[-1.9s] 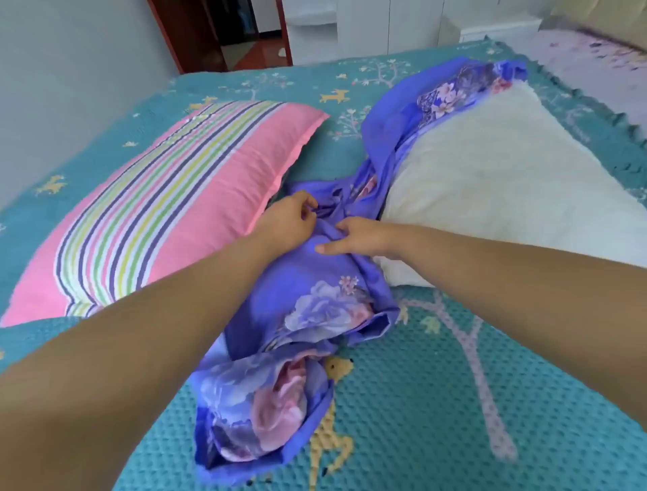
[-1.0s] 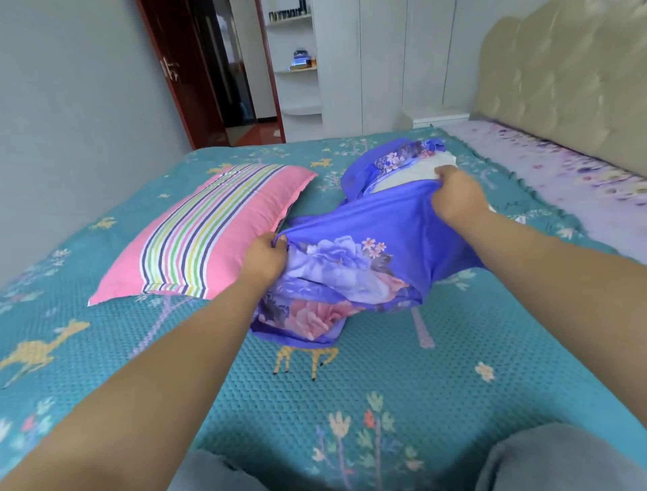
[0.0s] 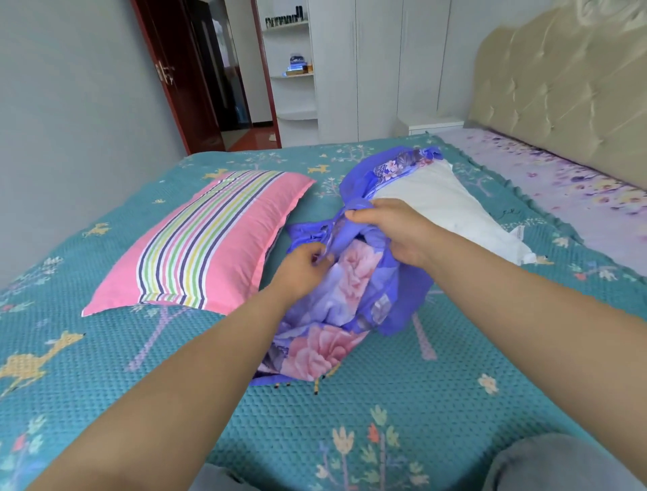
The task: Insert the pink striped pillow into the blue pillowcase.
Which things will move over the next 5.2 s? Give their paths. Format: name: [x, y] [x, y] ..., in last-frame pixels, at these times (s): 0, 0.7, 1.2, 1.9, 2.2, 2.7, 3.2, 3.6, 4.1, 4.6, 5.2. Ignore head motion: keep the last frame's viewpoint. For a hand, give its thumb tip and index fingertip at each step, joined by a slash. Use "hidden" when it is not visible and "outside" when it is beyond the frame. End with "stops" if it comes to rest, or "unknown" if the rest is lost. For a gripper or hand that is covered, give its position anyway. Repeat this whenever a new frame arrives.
blue floral pillowcase: [344, 294] [320, 197] [396, 338] [376, 318] [393, 286] [345, 233] [315, 322] [326, 302] [314, 331] [306, 348] [288, 348]
left hand: [333, 257]/[328, 258] [182, 150]/[174, 117] [353, 347]/[339, 341] [332, 226]/[344, 213] [358, 318]/[355, 321] [286, 189]/[261, 174] [241, 306]/[214, 318] [273, 262]/[262, 269] [284, 308]/[261, 300] [272, 306]/[274, 315] [215, 274]/[214, 283]
right hand: [343, 214]/[351, 221] [408, 127]/[411, 123] [448, 303]/[452, 286] [350, 249]/[359, 219] [402, 176]/[393, 171] [481, 191]/[478, 196] [340, 312]/[349, 303] [357, 273]/[354, 284] [281, 368]/[302, 366] [348, 368]/[350, 325] [333, 310]/[358, 297]

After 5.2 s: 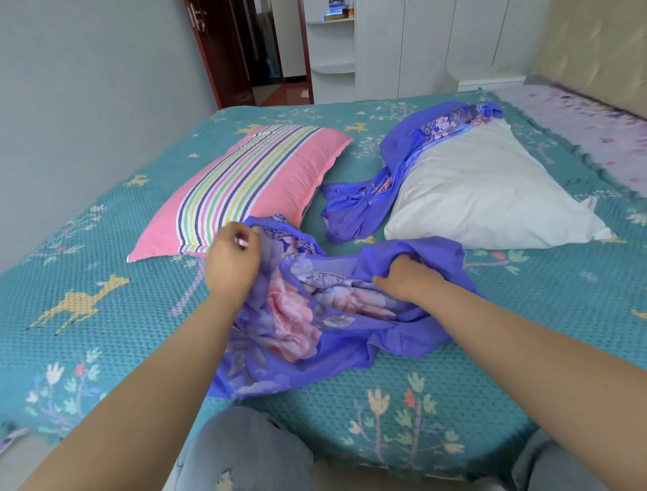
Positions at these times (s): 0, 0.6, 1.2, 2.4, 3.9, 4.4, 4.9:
blue floral pillowcase: [323, 309] [317, 311] [304, 309] stops
pink striped pillow: [245, 184] [248, 167] [269, 94] [566, 210] [625, 228] [619, 225] outside
left hand: [256, 228]/[254, 237] [251, 187]/[256, 191] [307, 112]/[305, 111] [420, 208]/[399, 204] [503, 287]/[516, 256] [447, 221]/[459, 182] [465, 252]/[467, 231]
right hand: [375, 275]/[400, 262] [358, 232]/[359, 231] [361, 111]/[347, 110] [469, 286]/[490, 248] [495, 239]/[494, 247] [487, 249]/[526, 204] [528, 250]/[515, 200]

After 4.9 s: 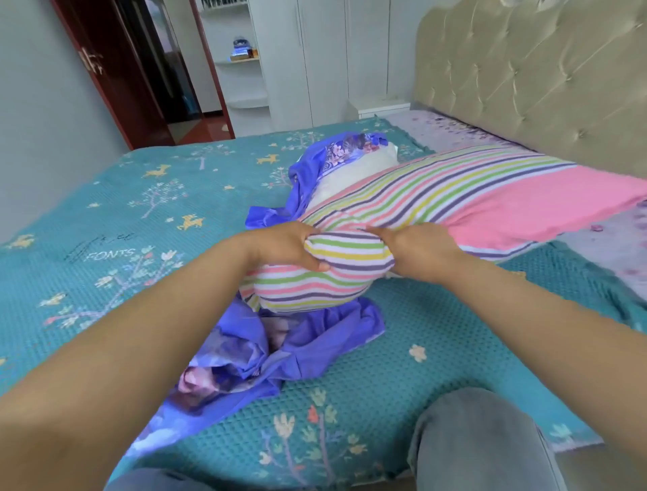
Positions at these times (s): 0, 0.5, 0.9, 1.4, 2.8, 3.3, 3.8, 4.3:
pink striped pillow: [445, 208] [430, 284] [441, 275] [416, 275] [421, 286] [448, 292] [448, 292] [459, 300]
left hand: [327, 270]/[332, 251] [319, 317]/[326, 238] [324, 319]/[321, 305] [332, 310]/[324, 281] [342, 340]/[319, 290] [336, 348]/[319, 289] [336, 296]/[318, 268] [252, 308]/[215, 302]
right hand: [381, 259]/[365, 219] [348, 297]/[348, 292] [337, 349]/[338, 264] [346, 316]/[339, 295] [346, 341]/[332, 286] [344, 346]/[335, 293] [347, 317]/[339, 264] [368, 263]/[365, 214]

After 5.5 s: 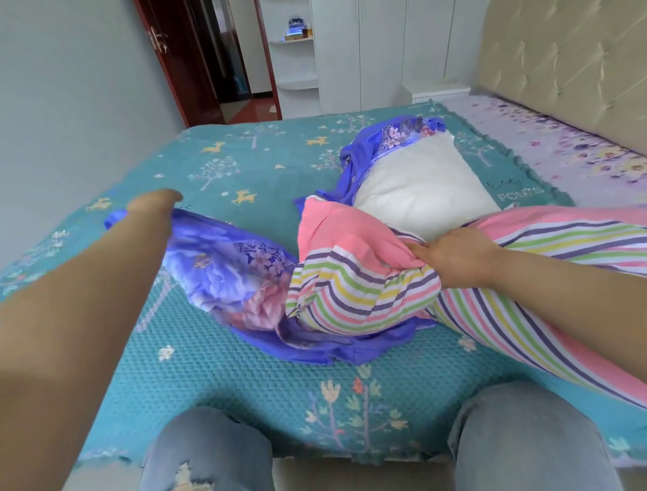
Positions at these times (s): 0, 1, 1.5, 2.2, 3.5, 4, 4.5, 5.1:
blue floral pillowcase: [253, 283] [234, 286] [256, 292] [276, 286] [285, 293] [312, 215] [305, 221] [330, 211]
pink striped pillow: [485, 289] [458, 291] [439, 292] [440, 294] [454, 304] [460, 297] [458, 303] [486, 307]
left hand: [195, 190]/[176, 196] [263, 217]/[258, 228] [245, 209]/[232, 201] [269, 201]/[264, 213] [308, 221]/[290, 210] [313, 221]/[316, 235] [271, 246]/[264, 237] [316, 217]/[300, 201]
right hand: [407, 280]/[390, 236] [397, 282]/[356, 262] [357, 261]/[356, 233] [356, 260]/[369, 230] [346, 278]/[370, 239] [325, 287]/[301, 249] [340, 277]/[311, 237] [317, 312]/[297, 258]

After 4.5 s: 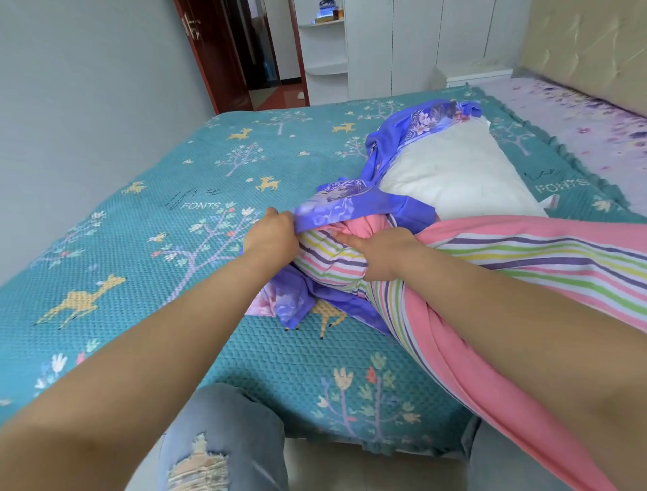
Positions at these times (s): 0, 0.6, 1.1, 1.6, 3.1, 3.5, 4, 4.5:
blue floral pillowcase: [323, 208] [349, 199] [383, 196] [351, 179] [292, 226] [282, 220] [356, 167] [286, 221]
pink striped pillow: [480, 299] [512, 304] [505, 312] [475, 322] [465, 323] [465, 323] [465, 323] [485, 327]
left hand: [289, 232]/[283, 223] [335, 204]/[320, 187] [365, 172]/[358, 179] [331, 189]/[344, 195] [370, 214]/[359, 193] [353, 179]/[352, 179] [345, 175]/[339, 185] [365, 202]/[368, 213]
right hand: [358, 266]/[330, 224] [332, 300]/[314, 245] [343, 240]/[345, 237] [371, 225]/[377, 189] [405, 205]/[389, 196] [395, 188]/[417, 172] [374, 193]/[383, 209] [330, 253]/[326, 243]

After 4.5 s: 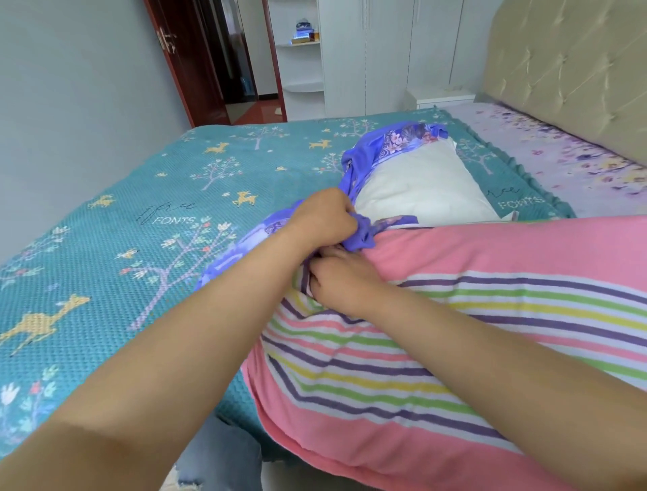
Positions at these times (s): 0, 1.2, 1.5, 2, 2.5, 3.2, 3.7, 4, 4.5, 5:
blue floral pillowcase: [263, 238] [281, 264] [265, 280] [232, 273] [243, 255] [227, 239] [219, 253] [217, 249] [232, 240] [225, 239]
pink striped pillow: [455, 339] [424, 341] [424, 341] [418, 334] [411, 341] [411, 270] [416, 264] [407, 246] [409, 242] [405, 259]
left hand: [340, 219]/[343, 230] [321, 198]/[315, 178] [318, 188]/[304, 204] [271, 151]/[248, 176] [275, 286]/[260, 276] [245, 271]/[233, 257] [235, 265]/[229, 280] [234, 266]/[239, 270] [277, 241]/[277, 249] [267, 261]/[265, 274]
right hand: [307, 269]/[303, 260] [373, 236]/[353, 222] [348, 223]/[329, 184] [383, 191]/[379, 185] [357, 284]/[381, 270] [271, 323]/[290, 337] [290, 298]/[282, 299] [279, 270]/[271, 277] [278, 242]/[275, 246] [254, 295]/[264, 277]

